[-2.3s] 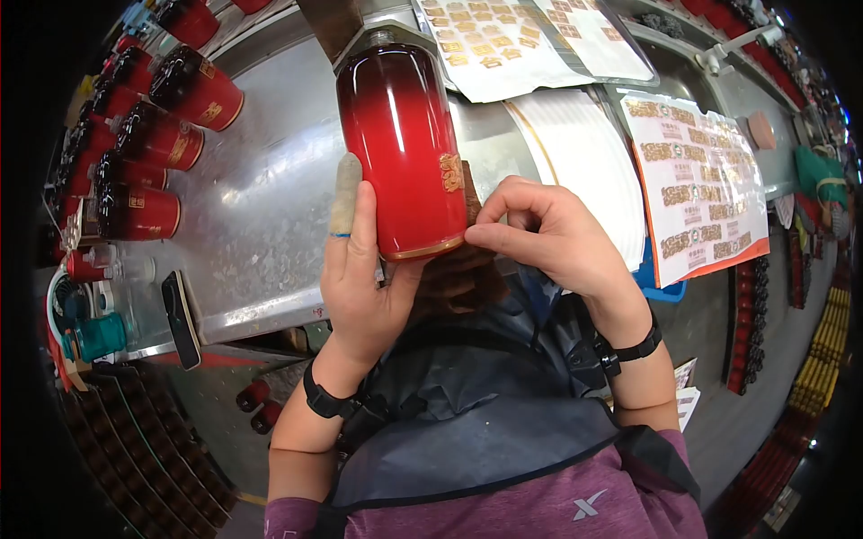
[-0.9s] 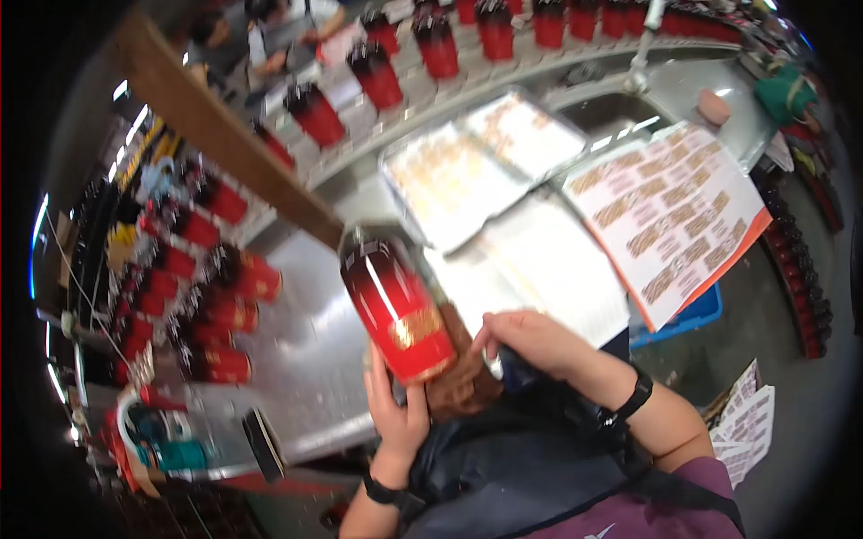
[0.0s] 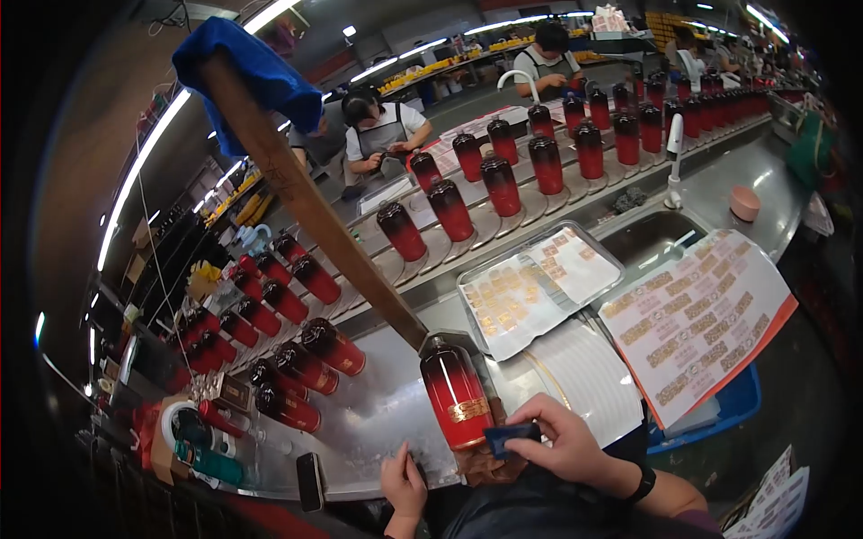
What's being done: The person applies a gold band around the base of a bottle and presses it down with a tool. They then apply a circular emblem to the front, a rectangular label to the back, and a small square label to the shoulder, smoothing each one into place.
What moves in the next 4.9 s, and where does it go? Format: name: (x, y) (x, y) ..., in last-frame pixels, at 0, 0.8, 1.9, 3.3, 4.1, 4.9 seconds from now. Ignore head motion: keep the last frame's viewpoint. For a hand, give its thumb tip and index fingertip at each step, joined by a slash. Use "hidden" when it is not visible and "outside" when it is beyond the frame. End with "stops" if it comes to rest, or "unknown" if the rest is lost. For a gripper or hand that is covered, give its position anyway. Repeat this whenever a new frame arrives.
dark blue squeegee card: (510, 438) (555, 500) hidden (610, 477) stops
left hand: (410, 460)/(406, 445) (422, 468)/(408, 447) (388, 451)/(384, 436) (350, 457)/(378, 438) (396, 395)/(378, 373) (401, 433)/(377, 406)
right hand: (512, 447)/(508, 424) (543, 478)/(536, 490) (597, 496)/(607, 520) (581, 468)/(587, 490) stops

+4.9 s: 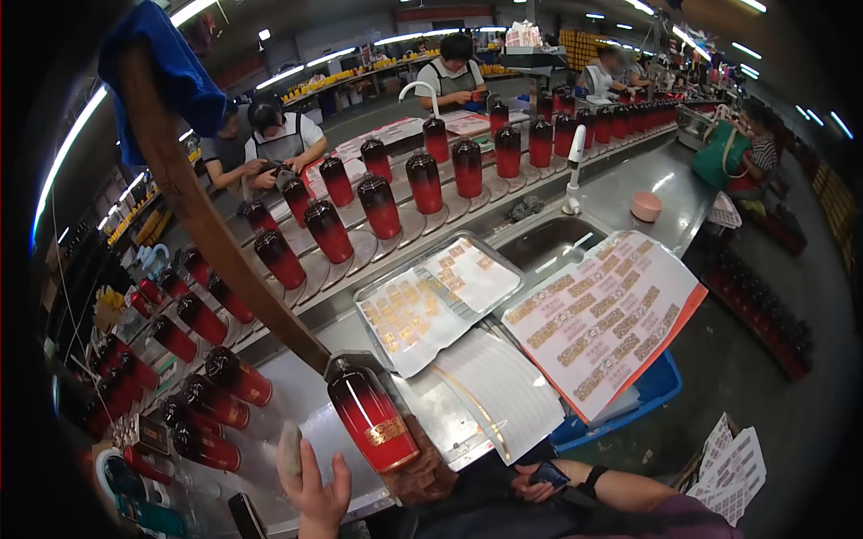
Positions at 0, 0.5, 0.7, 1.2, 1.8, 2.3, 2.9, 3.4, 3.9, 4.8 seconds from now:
left hand: (328, 463)/(299, 438) (349, 465)/(306, 437) (373, 482)/(348, 472) (379, 477)/(320, 458) (380, 450)/(352, 422) (361, 423)/(356, 429) (362, 317)/(399, 262) (364, 327)/(399, 271) (364, 376)/(379, 337) outside/(321, 502)
right hand: (517, 469)/(528, 489) (517, 468)/(528, 489) (516, 467)/(527, 488) (517, 467)/(528, 486) (513, 467)/(523, 488) (517, 467)/(526, 488) (521, 461)/(531, 483) (519, 461)/(531, 484) (526, 478)/(542, 496) (322, 536)/(315, 533)

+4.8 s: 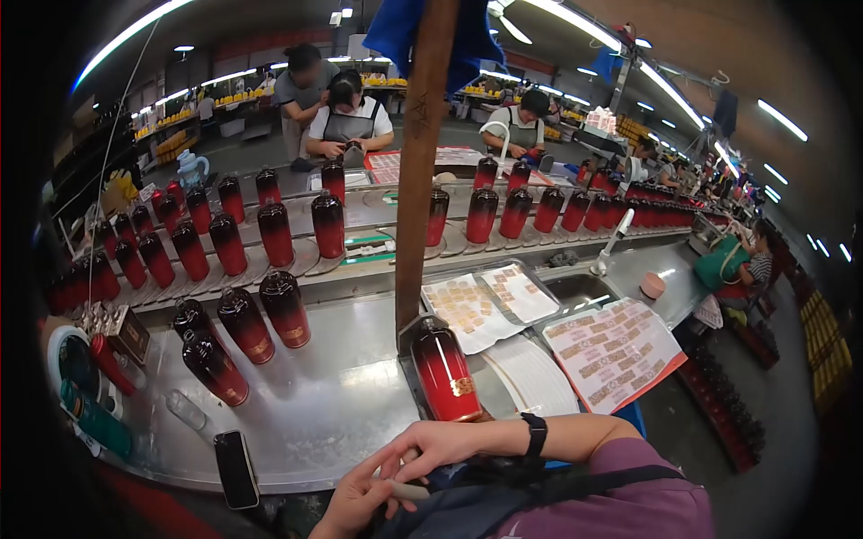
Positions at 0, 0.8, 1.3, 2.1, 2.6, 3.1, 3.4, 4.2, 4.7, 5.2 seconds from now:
dark blue squeegee card: hidden (546, 413) (535, 411) (520, 408) (506, 414) stops
left hand: (389, 483)/(394, 443) (491, 411)/(498, 385) (516, 469)/(471, 387) (466, 420)/(444, 378) (464, 434)/(456, 411) (456, 435)/(465, 415) (461, 436)/(466, 417) (463, 433)/(480, 413) (466, 433)/(471, 414) (470, 432)/(482, 414)
right hand: (399, 477)/(381, 476) (511, 395)/(503, 391) (480, 412)/(478, 401) (518, 402)/(506, 398) (503, 417)/(498, 403) (499, 419)/(493, 406) (496, 416)/(489, 403) (499, 416)/(492, 403) (497, 415)/(492, 403) (495, 418)/(490, 411)

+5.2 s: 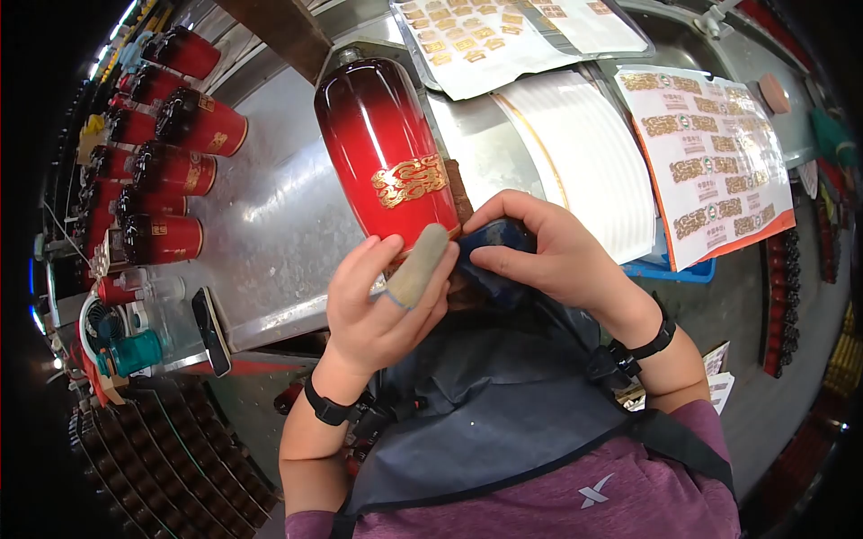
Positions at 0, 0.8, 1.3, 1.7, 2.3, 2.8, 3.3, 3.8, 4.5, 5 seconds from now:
red and black bottle with gold decals: (386, 152) (387, 156) (385, 157) (377, 157) (369, 164) (375, 159) (372, 163) (360, 167) (359, 162) (346, 167)
dark blue squeegee card: (494, 252) (483, 165) (475, 178) (474, 179) (464, 175) (469, 172) (470, 173) (459, 178) (456, 198) (453, 162)
left hand: (426, 279)/(446, 251) (400, 293)/(421, 274) (407, 298)/(423, 269) (437, 279)/(458, 250) (420, 288)/(437, 269) (413, 294)/(423, 281) (404, 300)/(412, 281) (392, 305)/(405, 286) (410, 299)/(424, 275) (384, 316)/(392, 301)
right hand: (478, 258)/(474, 234) (391, 153)/(393, 139) (381, 160)/(398, 136) (375, 162)/(391, 139) (374, 156)/(388, 143) (389, 141)/(405, 140) (387, 143)/(405, 139) (365, 157)/(386, 144) (352, 172)/(390, 136) (346, 148)/(375, 144)

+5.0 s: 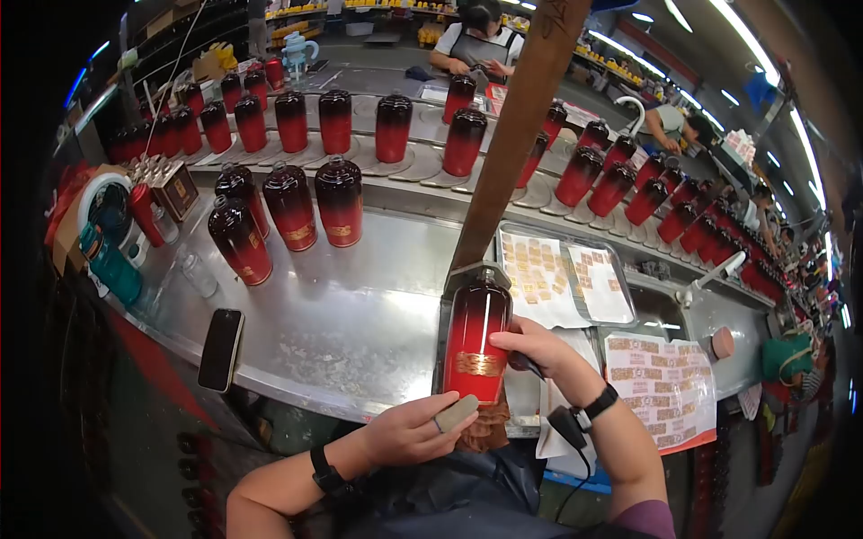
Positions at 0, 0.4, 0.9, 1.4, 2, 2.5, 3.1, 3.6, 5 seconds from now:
dark blue squeegee card: (527, 364) (528, 356) (529, 357) (532, 359) (529, 365) (518, 366) (509, 371) (523, 375) hidden
left hand: (452, 428)/(467, 421) (449, 428)/(462, 420) (447, 430)/(466, 415) (446, 420)/(468, 412) (455, 417)/(475, 412) (461, 418)/(482, 411) (468, 418)/(497, 413) (441, 421)/(465, 413) (460, 436)/(487, 418)
right hand: (489, 332)/(479, 332) (496, 329)/(482, 330) (493, 330)/(475, 332) (497, 330)/(483, 328) (490, 339)/(483, 341) (482, 340)/(483, 338) (477, 345)/(491, 342) (497, 347)/(490, 340) (484, 351)/(486, 326)

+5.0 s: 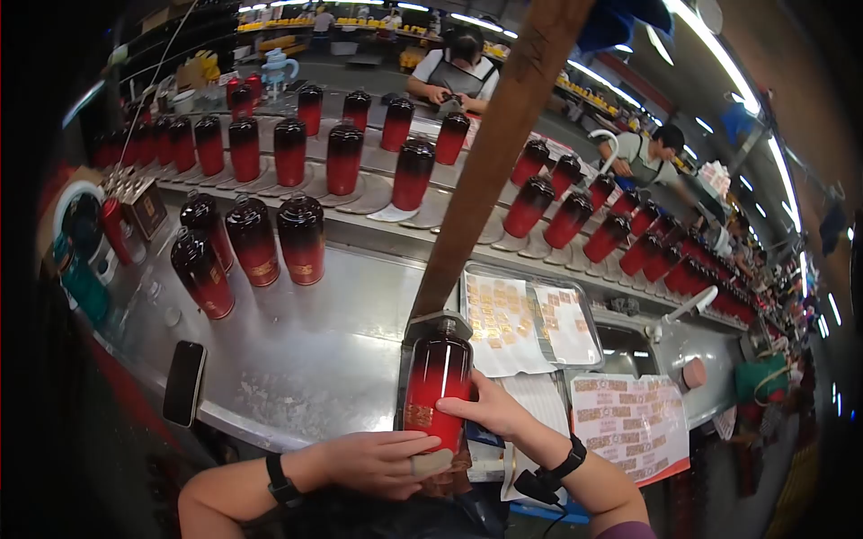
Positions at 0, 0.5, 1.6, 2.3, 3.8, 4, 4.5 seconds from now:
left hand: (416, 485)/(442, 469) (409, 480)/(437, 467) (396, 480)/(423, 467) (414, 488)/(447, 467) (441, 481)/(458, 459) (432, 478)/(451, 456) (384, 483)/(405, 465)

